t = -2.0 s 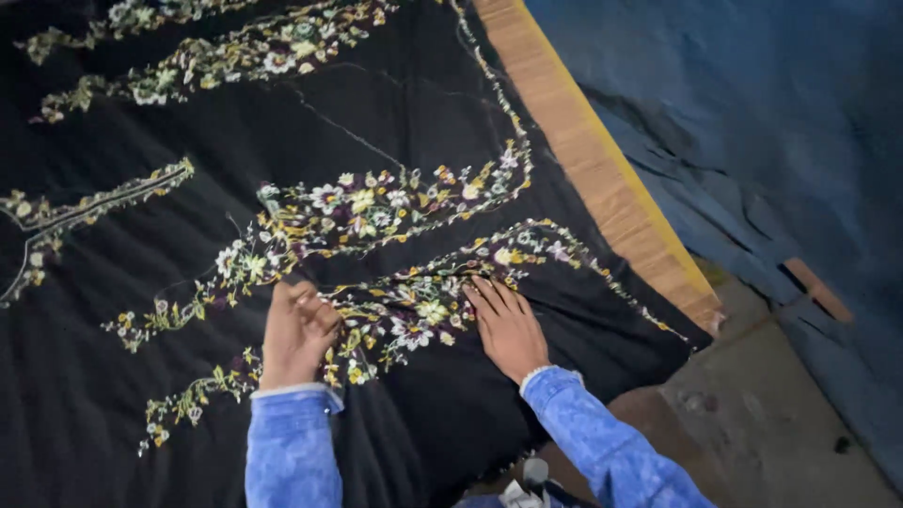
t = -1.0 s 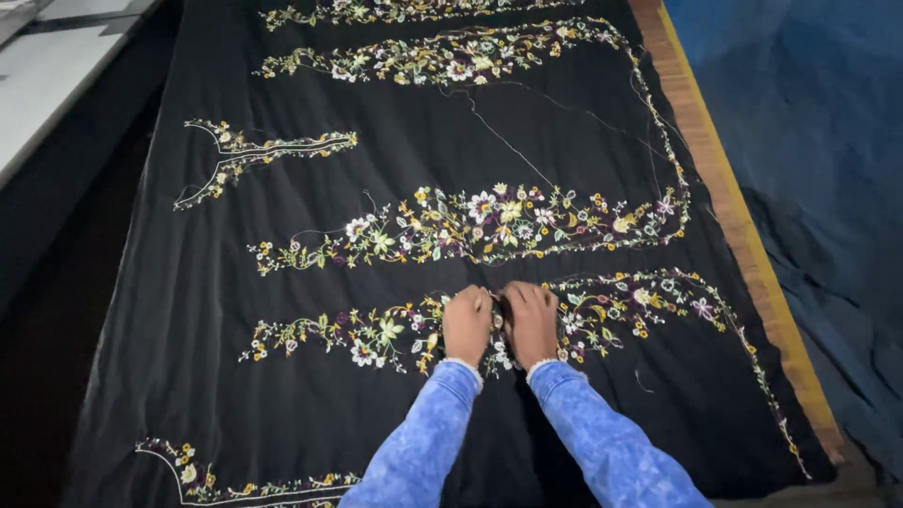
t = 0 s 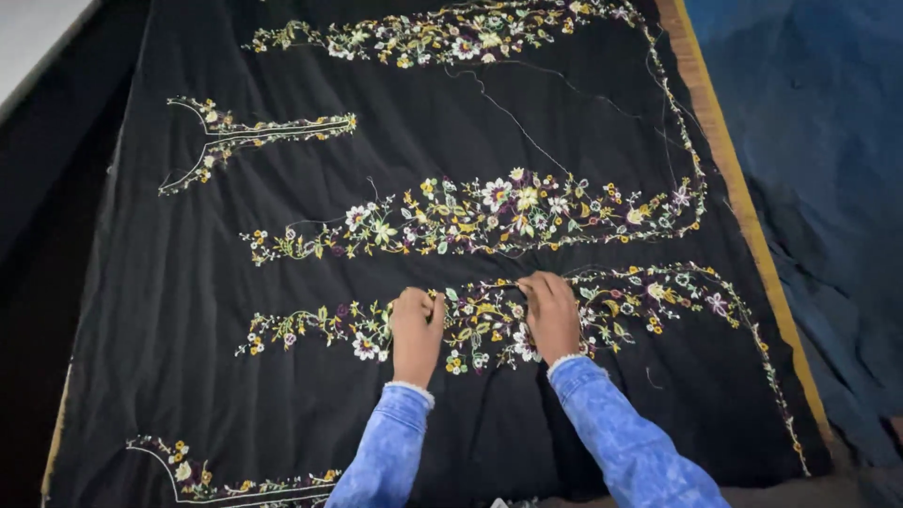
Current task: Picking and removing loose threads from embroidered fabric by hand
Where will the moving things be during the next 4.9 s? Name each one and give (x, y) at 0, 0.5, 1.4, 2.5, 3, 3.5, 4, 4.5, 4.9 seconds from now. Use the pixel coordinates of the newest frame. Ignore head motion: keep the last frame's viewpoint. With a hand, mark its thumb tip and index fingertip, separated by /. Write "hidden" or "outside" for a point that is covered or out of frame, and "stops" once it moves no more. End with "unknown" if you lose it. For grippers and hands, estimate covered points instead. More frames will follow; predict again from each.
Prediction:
left hand: (439, 296)/(428, 310) (505, 284)/(505, 280) (509, 250)/(510, 256) (541, 292)/(535, 300) stops
right hand: (526, 291)/(521, 286) (521, 297)/(519, 279) (539, 310)/(537, 299) (596, 306)/(594, 285) (588, 314)/(586, 292) stops

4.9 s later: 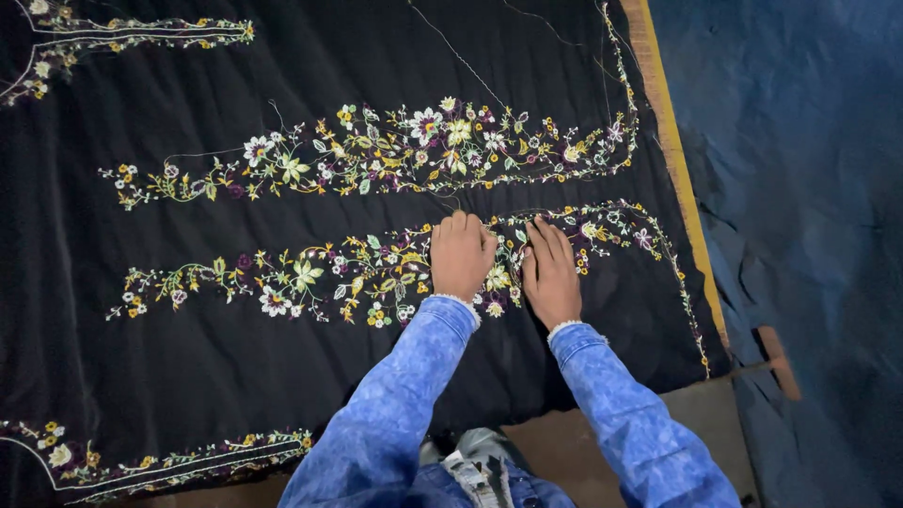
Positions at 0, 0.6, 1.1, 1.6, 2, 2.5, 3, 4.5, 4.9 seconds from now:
black floral embroidered fabric: (426, 126) (426, 126) (426, 126) (426, 126) (426, 126) (427, 124) (429, 129) (450, 121) (450, 121)
left hand: (482, 232)/(475, 235) (481, 232)/(475, 237) (483, 231)/(476, 237) (482, 231)/(476, 238) (481, 231)/(476, 236) (485, 236)/(477, 240) (476, 250)/(475, 252) (456, 251)/(460, 249) (562, 204)/(543, 201)
right hand: (530, 249)/(528, 224) (528, 249)/(527, 224) (530, 249)/(527, 225) (529, 250)/(527, 226) (529, 250)/(525, 226) (522, 252)/(519, 228) (457, 210)/(485, 219) (565, 245)/(563, 226) (582, 246)/(577, 235)

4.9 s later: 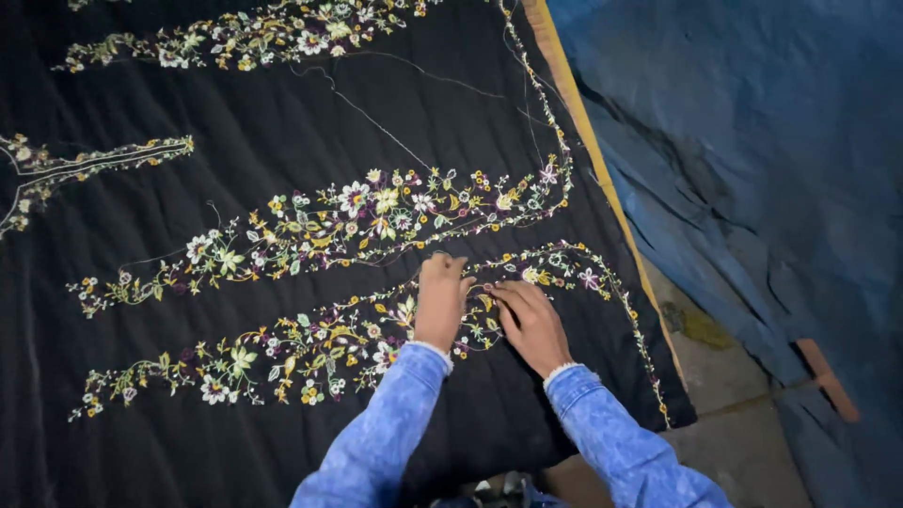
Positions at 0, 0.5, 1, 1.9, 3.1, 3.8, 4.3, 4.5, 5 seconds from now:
left hand: (474, 262)/(460, 260) (479, 285)/(474, 282) (483, 276)/(476, 290) (428, 283)/(417, 292) (431, 299)/(428, 316) (418, 277)/(415, 281) (456, 265)/(457, 267) (457, 255)/(458, 258) (417, 294)/(418, 290)
right hand: (498, 303)/(492, 293) (499, 285)/(501, 263) (493, 280)/(486, 266) (500, 270)/(495, 260) (437, 290)/(428, 285) (489, 282)/(498, 246) (496, 283)/(498, 247) (472, 283)/(475, 255) (472, 287)/(472, 254)

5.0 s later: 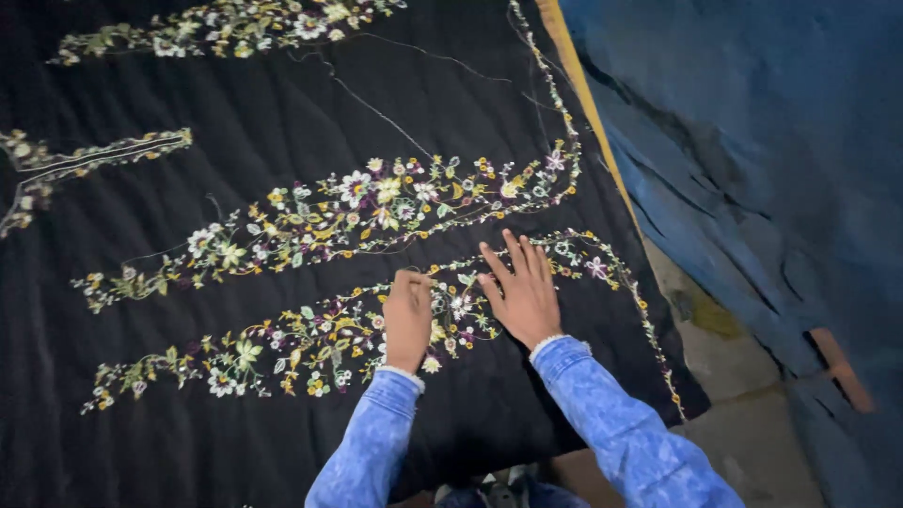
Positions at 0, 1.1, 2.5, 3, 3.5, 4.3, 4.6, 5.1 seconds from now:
left hand: (425, 287)/(426, 283) (454, 275)/(441, 284) (493, 348)/(488, 342) (436, 329)/(441, 321) (439, 318)/(441, 301) (373, 293)/(362, 298) (393, 301)/(392, 303) (425, 310)/(425, 302)
right hand: (481, 279)/(481, 245) (459, 282)/(446, 256) (519, 321)/(509, 299) (516, 325)/(509, 300) (499, 320)/(498, 296) (461, 323)/(458, 289) (461, 326)/(460, 292) (450, 323)/(451, 290)

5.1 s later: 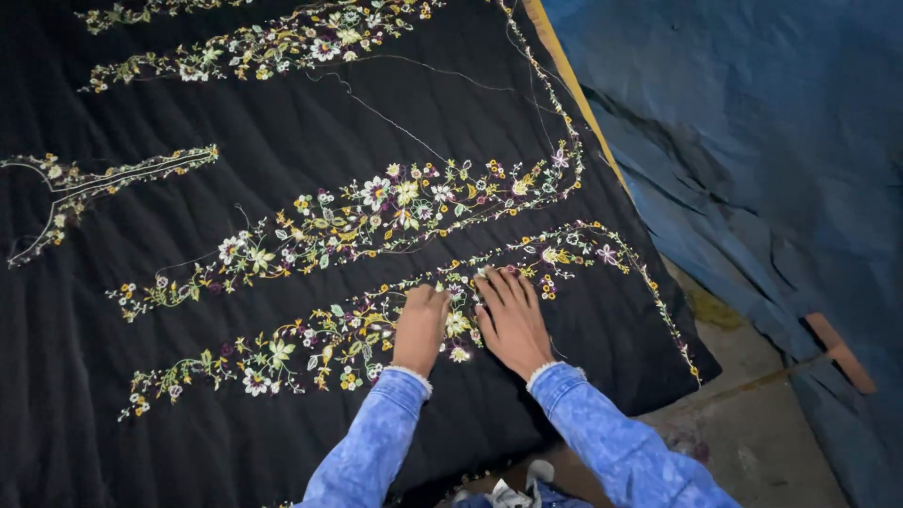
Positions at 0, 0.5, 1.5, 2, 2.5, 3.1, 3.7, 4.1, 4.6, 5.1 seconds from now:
left hand: (449, 301)/(448, 294) (453, 304)/(443, 313) (448, 308)/(441, 298) (444, 303)/(434, 309) (393, 323)/(388, 329) (449, 312)/(454, 308) (457, 327)/(452, 317) (395, 268)/(387, 268) (583, 235)/(588, 239) (732, 165)/(696, 159)
right hand: (477, 308)/(476, 277) (462, 297)/(444, 275) (468, 294)/(448, 271) (470, 295)/(451, 273) (471, 291)/(451, 269) (469, 296)/(454, 276) (467, 295)/(454, 277) (466, 295)/(452, 273) (529, 312)/(525, 294) (618, 307)/(607, 283)

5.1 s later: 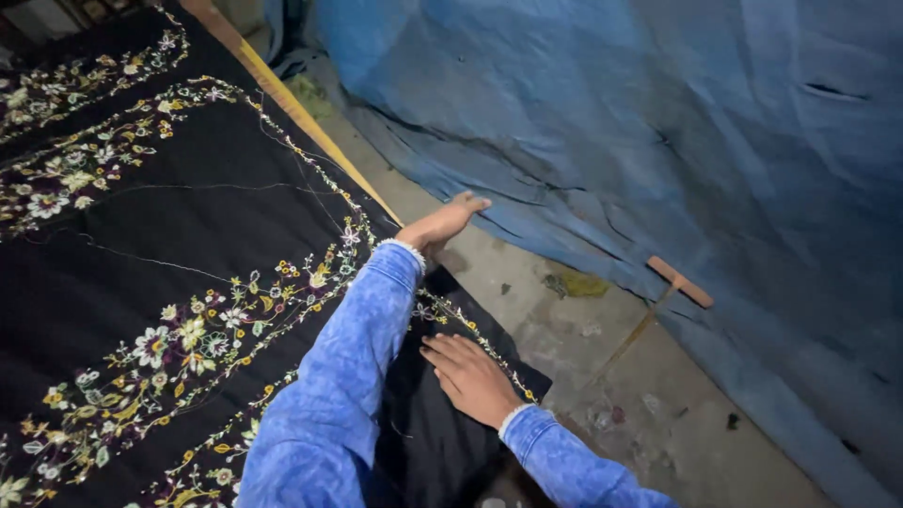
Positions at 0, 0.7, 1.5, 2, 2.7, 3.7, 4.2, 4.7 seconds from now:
left hand: (489, 199)/(472, 194) (460, 310)/(462, 273) (389, 392)/(376, 353) (390, 390)/(375, 352) (392, 393)/(375, 354) (391, 397)/(375, 358) (333, 405)/(322, 389) (366, 328)/(361, 320)
right hand: (436, 371)/(421, 351) (441, 377)/(422, 356) (387, 374)/(369, 346) (385, 375)/(366, 346) (385, 377)/(366, 348) (386, 380)/(366, 350) (393, 364)/(372, 347) (397, 364)/(382, 351)

